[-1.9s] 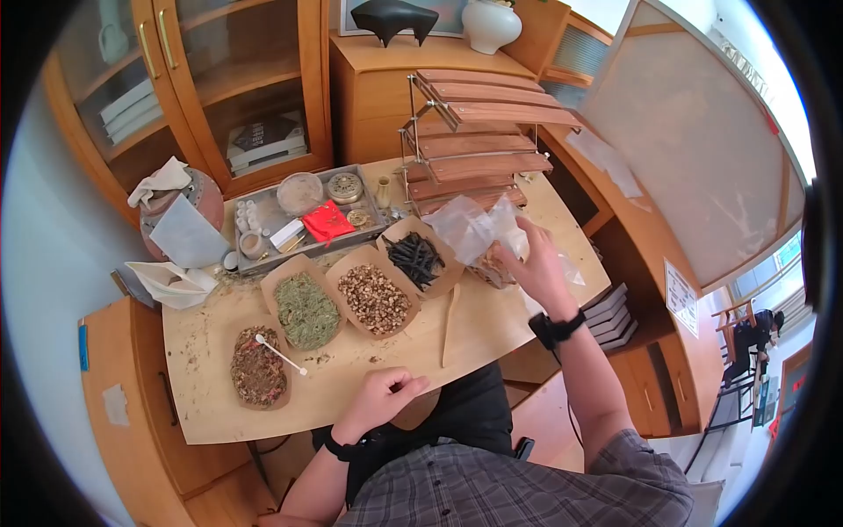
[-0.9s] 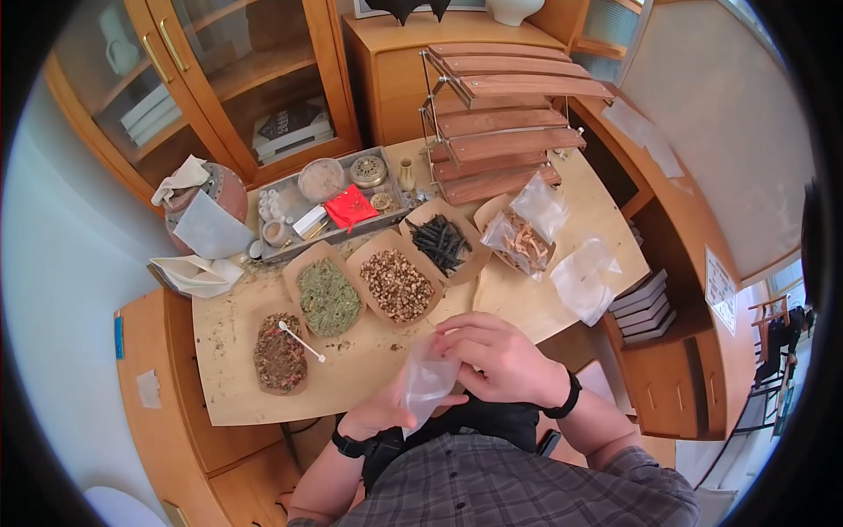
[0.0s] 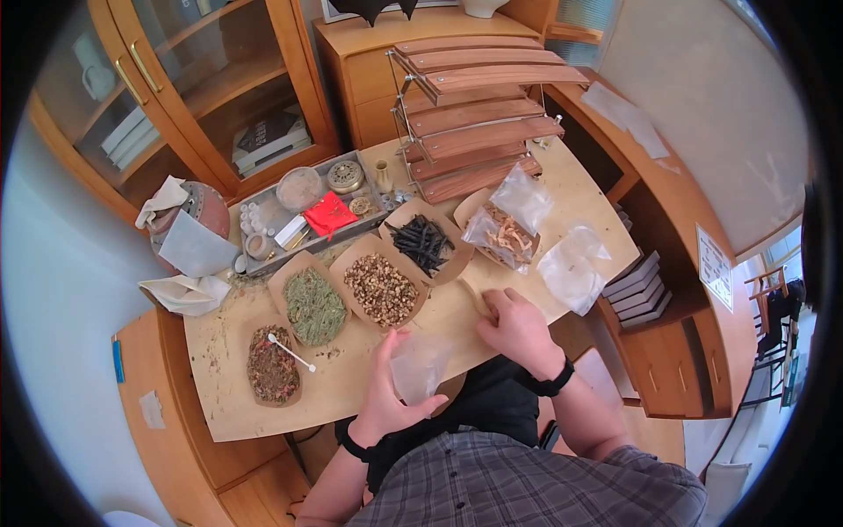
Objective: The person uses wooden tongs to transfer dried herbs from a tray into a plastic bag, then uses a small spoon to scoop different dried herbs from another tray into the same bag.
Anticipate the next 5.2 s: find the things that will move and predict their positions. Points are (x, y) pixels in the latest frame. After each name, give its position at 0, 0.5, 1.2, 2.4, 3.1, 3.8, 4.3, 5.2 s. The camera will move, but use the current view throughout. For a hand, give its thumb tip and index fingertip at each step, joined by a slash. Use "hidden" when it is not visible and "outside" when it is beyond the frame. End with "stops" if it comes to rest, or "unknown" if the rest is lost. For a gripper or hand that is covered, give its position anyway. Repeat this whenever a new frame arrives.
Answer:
wooden tongs: (477, 300) (539, 249) (526, 249) (443, 348) (439, 352) (416, 367) (468, 282) (360, 518)
left hand: (442, 401)/(390, 330) (443, 402)/(391, 335) (445, 399)/(394, 332) (444, 397)/(382, 332) (444, 397)/(385, 334) (442, 383)/(383, 328) stops
right hand: (487, 319)/(490, 292) (556, 265)/(557, 253) (545, 266)/(547, 262) (480, 354)/(475, 346) (471, 363)/(465, 349) (451, 378)/(441, 365) (505, 305)/(505, 277) (441, 505)/(435, 489)

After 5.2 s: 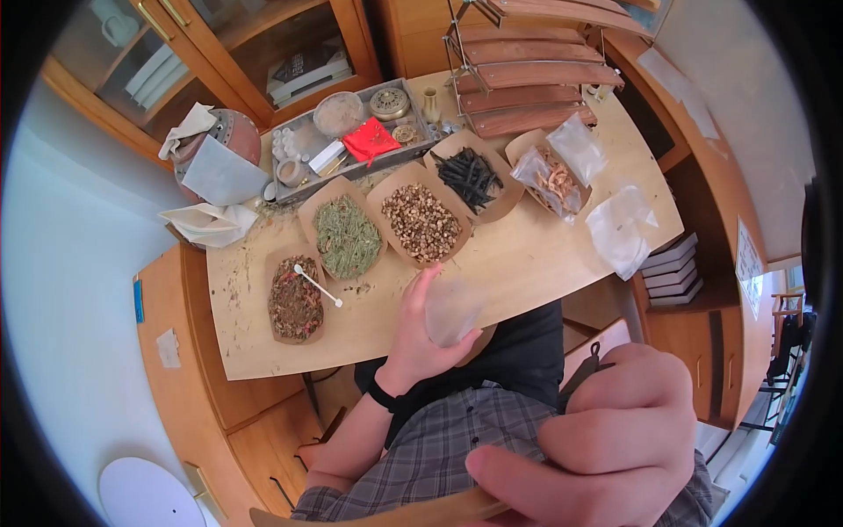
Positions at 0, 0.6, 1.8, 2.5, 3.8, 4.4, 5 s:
wooden tongs: (389, 514) (381, 470) (563, 198) (559, 183) (553, 214) (573, 190) (563, 189)
crumpled empty clear plastic bag: (543, 178) (543, 178) (543, 178) (533, 170) (510, 223) (500, 245) (500, 245)
right hand: (482, 486)/(483, 468) (475, 424)/(468, 438) (570, 218)/(575, 211) (555, 200)/(571, 203) (552, 234)/(567, 237) (578, 205)/(586, 200) (571, 208)/(576, 202)

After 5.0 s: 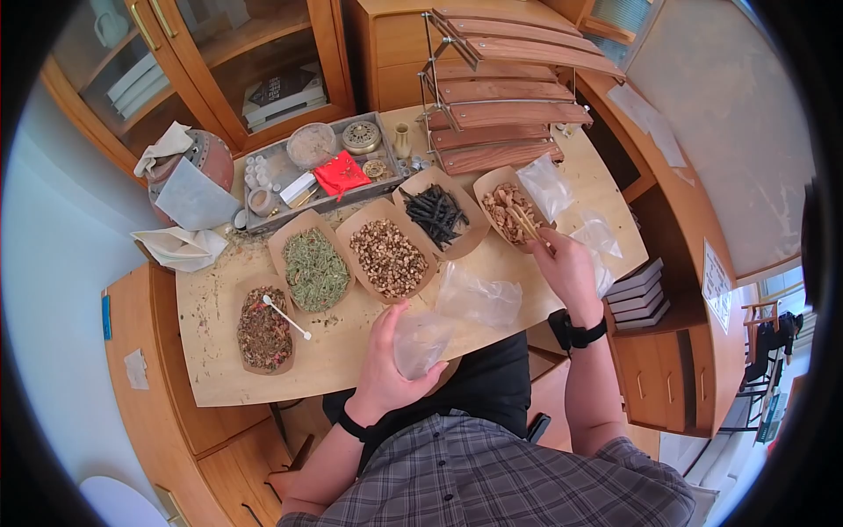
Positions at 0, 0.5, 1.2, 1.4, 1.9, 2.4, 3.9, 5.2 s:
wooden tongs: (528, 225) (524, 221) (466, 302) (468, 312) (462, 317) (459, 326) (533, 237) (534, 226)
right hand: (535, 244)/(541, 238) (539, 240)/(542, 229) (494, 316)/(488, 298) (495, 322)/(487, 305) (490, 330)/(477, 312) (486, 337)/(473, 319) (547, 253)/(551, 245) (543, 240)/(548, 241)

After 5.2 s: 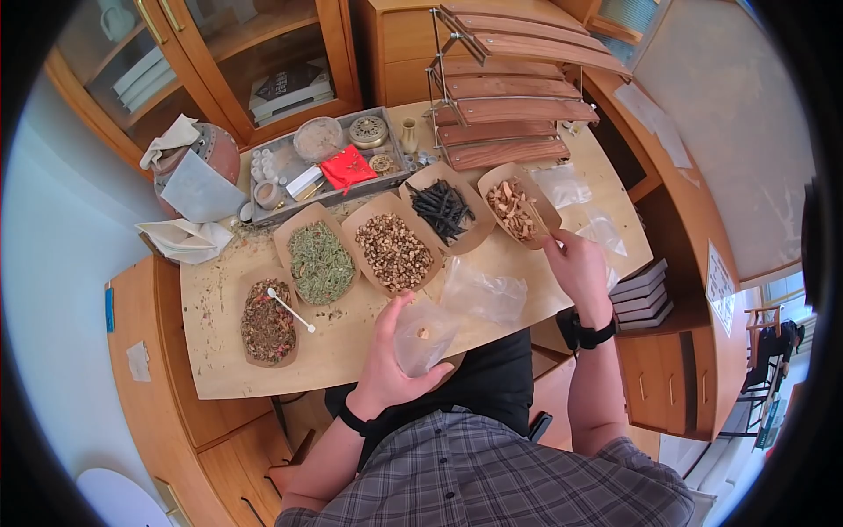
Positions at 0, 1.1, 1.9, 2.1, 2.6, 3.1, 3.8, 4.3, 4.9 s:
wooden tongs: (540, 223) (541, 223) (506, 277) (492, 303) (478, 334) (548, 226) (526, 220) stops
left hand: (444, 366)/(398, 298) (428, 358)/(417, 307) (440, 360)/(397, 295) stops
right hand: (548, 236)/(553, 238) (551, 241)/(559, 246) (538, 301)/(543, 304) (527, 323)/(533, 323) (514, 345)/(517, 335) (560, 244)/(566, 248) (538, 233)/(543, 236) (536, 237)/(542, 240) (544, 241)/(548, 244)

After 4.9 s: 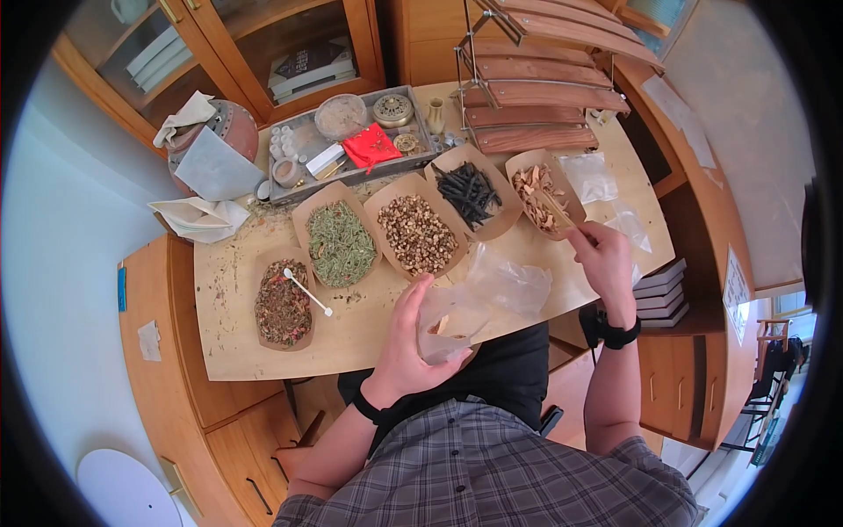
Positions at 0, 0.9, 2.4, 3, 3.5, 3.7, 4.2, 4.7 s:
wooden tongs: (557, 213) (509, 286) (502, 314) (577, 216) (568, 222) (567, 225) (561, 225) (562, 217)
right hand: (572, 232)/(575, 235) (542, 305)/(546, 304) (530, 328)/(527, 315) (588, 233)/(594, 236) (584, 237)/(592, 248) (581, 238)/(587, 246) (579, 237)/(582, 239) (582, 232)/(584, 233)

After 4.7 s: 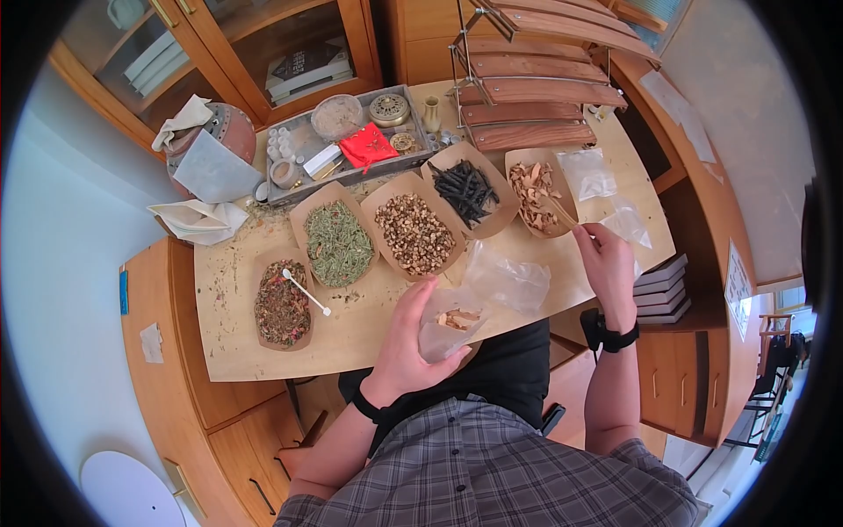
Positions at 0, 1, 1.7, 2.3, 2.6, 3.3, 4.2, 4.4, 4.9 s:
wooden tongs: (560, 213) (556, 214) (554, 213) (557, 214) (556, 214) (552, 215) (572, 208) (566, 211) (571, 194)
right hand: (580, 228)/(583, 230) (570, 232)/(576, 233) (571, 233)/(576, 233) (569, 235)/(575, 234) (568, 235)/(575, 234) (570, 236)/(577, 228) (585, 225)/(591, 219) (584, 226)/(588, 223) (584, 204)/(586, 206)

